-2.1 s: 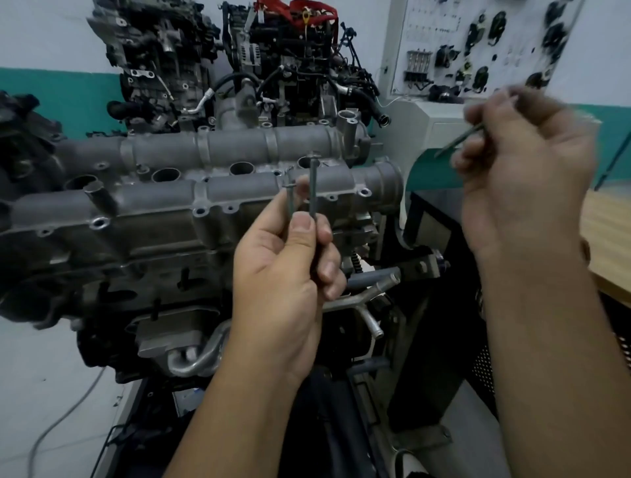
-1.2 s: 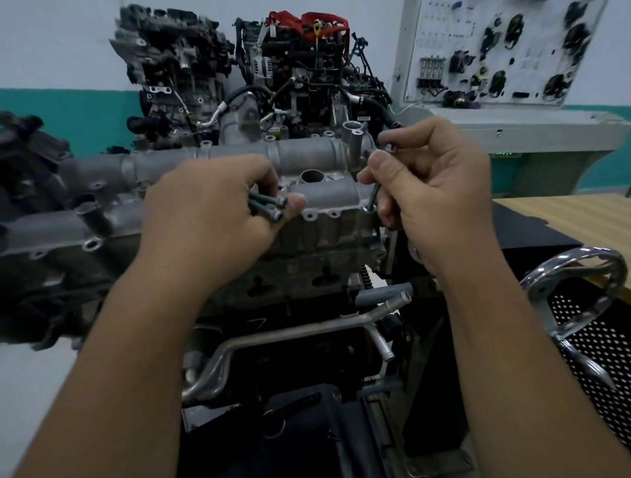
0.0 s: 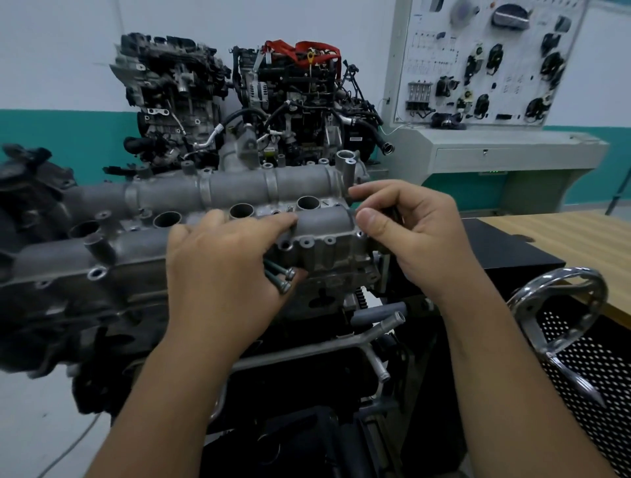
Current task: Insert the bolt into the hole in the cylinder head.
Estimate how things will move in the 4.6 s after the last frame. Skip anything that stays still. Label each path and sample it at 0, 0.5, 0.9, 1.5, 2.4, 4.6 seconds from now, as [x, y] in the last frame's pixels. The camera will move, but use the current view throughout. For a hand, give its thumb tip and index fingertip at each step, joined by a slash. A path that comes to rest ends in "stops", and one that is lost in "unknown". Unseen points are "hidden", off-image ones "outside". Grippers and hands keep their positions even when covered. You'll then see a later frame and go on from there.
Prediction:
bunch of steel bolts: [279, 276] [273, 282] [236, 276] [241, 281] [222, 267] outside
left hand: [291, 277]/[280, 221] [286, 282]/[275, 233] [247, 229]/[247, 245] [268, 284]/[244, 227] [244, 221]/[232, 251] outside
right hand: [358, 216]/[360, 216] [346, 217]/[365, 221] [360, 211]/[356, 221] [364, 213]/[358, 225] [345, 264]/[379, 208] [337, 281]/[362, 240]

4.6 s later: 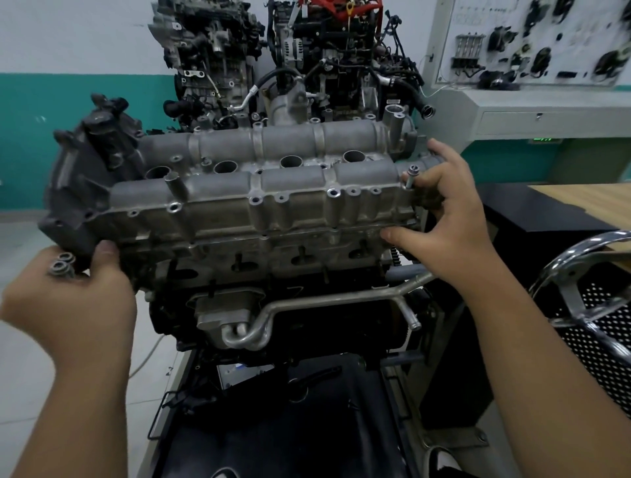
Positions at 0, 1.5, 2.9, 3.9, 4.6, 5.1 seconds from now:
bunch of steel bolts: [62, 266] [58, 288] [389, 153] [384, 159] [391, 175] [393, 170]
left hand: [90, 238]/[78, 262] [81, 245]/[75, 246] [422, 167]/[411, 159] [409, 165]/[414, 160] [422, 196]/[408, 170] [435, 177]/[420, 157]
right hand: [381, 230]/[410, 189] [402, 210]/[444, 193] [393, 207]/[415, 214] [392, 208]/[413, 214] [396, 209]/[410, 210] [399, 206]/[414, 211]

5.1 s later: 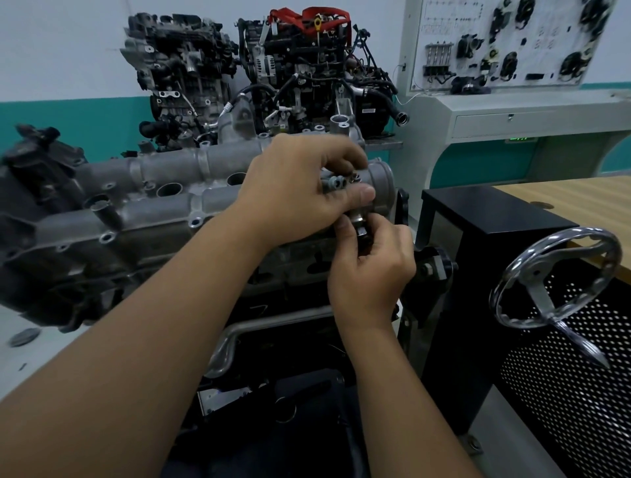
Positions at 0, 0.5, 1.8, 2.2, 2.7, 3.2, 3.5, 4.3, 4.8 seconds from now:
bunch of steel bolts: [333, 183] [331, 178] [341, 186] [339, 184] [338, 185] [331, 183] [323, 178] [324, 178] [319, 150]
left hand: [372, 188]/[360, 169] [358, 177]/[359, 172] [374, 196]/[357, 179] [378, 184]/[354, 180] [369, 188]/[349, 187] [361, 192]/[343, 186] [362, 186]/[357, 184] [358, 188]/[355, 184] [337, 181]/[342, 161]
right hand: [348, 218]/[366, 222] [341, 215]/[362, 216] [336, 223]/[357, 228] [338, 219]/[355, 231] [342, 223]/[357, 237] [344, 236]/[365, 233] [345, 235]/[363, 236] [361, 234]/[366, 233] [312, 147]/[315, 118]

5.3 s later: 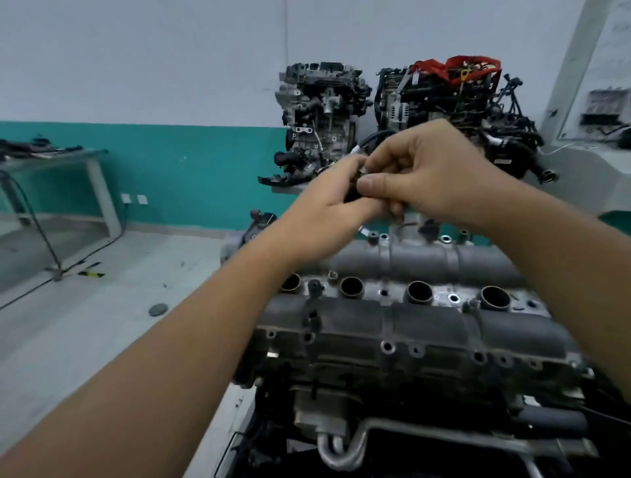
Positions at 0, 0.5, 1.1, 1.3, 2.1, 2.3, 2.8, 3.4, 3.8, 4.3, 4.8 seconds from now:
long steel bolt: [360, 178] [330, 173] [341, 207] [336, 210] [327, 215] [321, 222] [322, 234] [324, 229] [328, 226] [330, 225] [320, 229]
bunch of steel bolts: [352, 186] [313, 165] [323, 242] [330, 248] [332, 234] [266, 172] [176, 275] [174, 345] [188, 314] [202, 279] [215, 249]
left hand: [386, 204]/[388, 185] [317, 169]/[310, 192] [326, 243]/[337, 235] [321, 245]/[321, 242] [327, 230]/[313, 241] [277, 158]/[289, 190] [190, 264]/[190, 249] [184, 323]/[205, 298] [233, 311]/[218, 294] [255, 237]/[239, 227] [248, 246]/[254, 244]
right hand: [359, 186]/[365, 185] [333, 173]/[339, 178] [344, 174]/[353, 186] [339, 181]/[348, 192] [325, 203]/[322, 205] [318, 207]/[313, 204] [298, 220]/[303, 212] [315, 209]/[329, 205] [313, 203]/[335, 200] [318, 203]/[333, 201] [319, 214]/[323, 204]

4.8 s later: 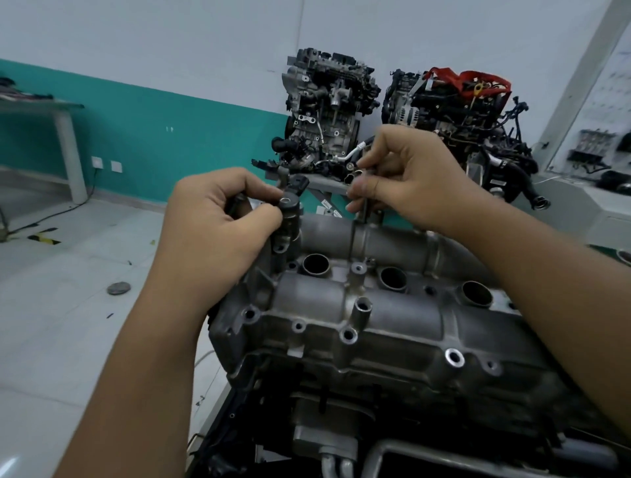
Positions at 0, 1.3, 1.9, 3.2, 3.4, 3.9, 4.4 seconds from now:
long steel bolt: [360, 205] [359, 213] [360, 213] [360, 211] [360, 210] [354, 218] hidden
bunch of steel bolts: [235, 206] [227, 213] [219, 224] [215, 224] [214, 224] [198, 241] [207, 397]
left hand: [276, 210]/[287, 207] [275, 207]/[280, 205] [258, 220]/[272, 214] [258, 215]/[270, 211] [256, 215]/[269, 212] [232, 229]/[250, 210] [255, 371]/[245, 336]
right hand: [360, 187]/[371, 175] [357, 202]/[353, 202] [347, 197]/[366, 204] [348, 195]/[370, 209] [353, 192]/[353, 194] [341, 206]/[353, 224] [333, 213]/[361, 231]

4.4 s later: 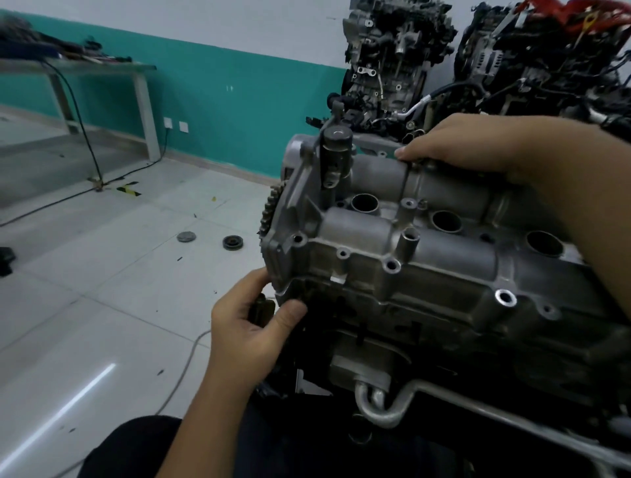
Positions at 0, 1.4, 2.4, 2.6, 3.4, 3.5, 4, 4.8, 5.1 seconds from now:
left hand: [300, 296]/[293, 264] [284, 288]/[282, 279] [294, 281]/[287, 298] [292, 281]/[287, 298] [292, 279]/[290, 295] [291, 279]/[289, 295] [288, 279]/[285, 297] stops
right hand: [387, 154]/[417, 176] [390, 163]/[429, 180] [394, 157]/[418, 187] [401, 130]/[404, 164] [403, 132]/[423, 145] [413, 139]/[421, 149] [399, 136]/[435, 150] [406, 134]/[415, 147] [400, 129]/[429, 149]

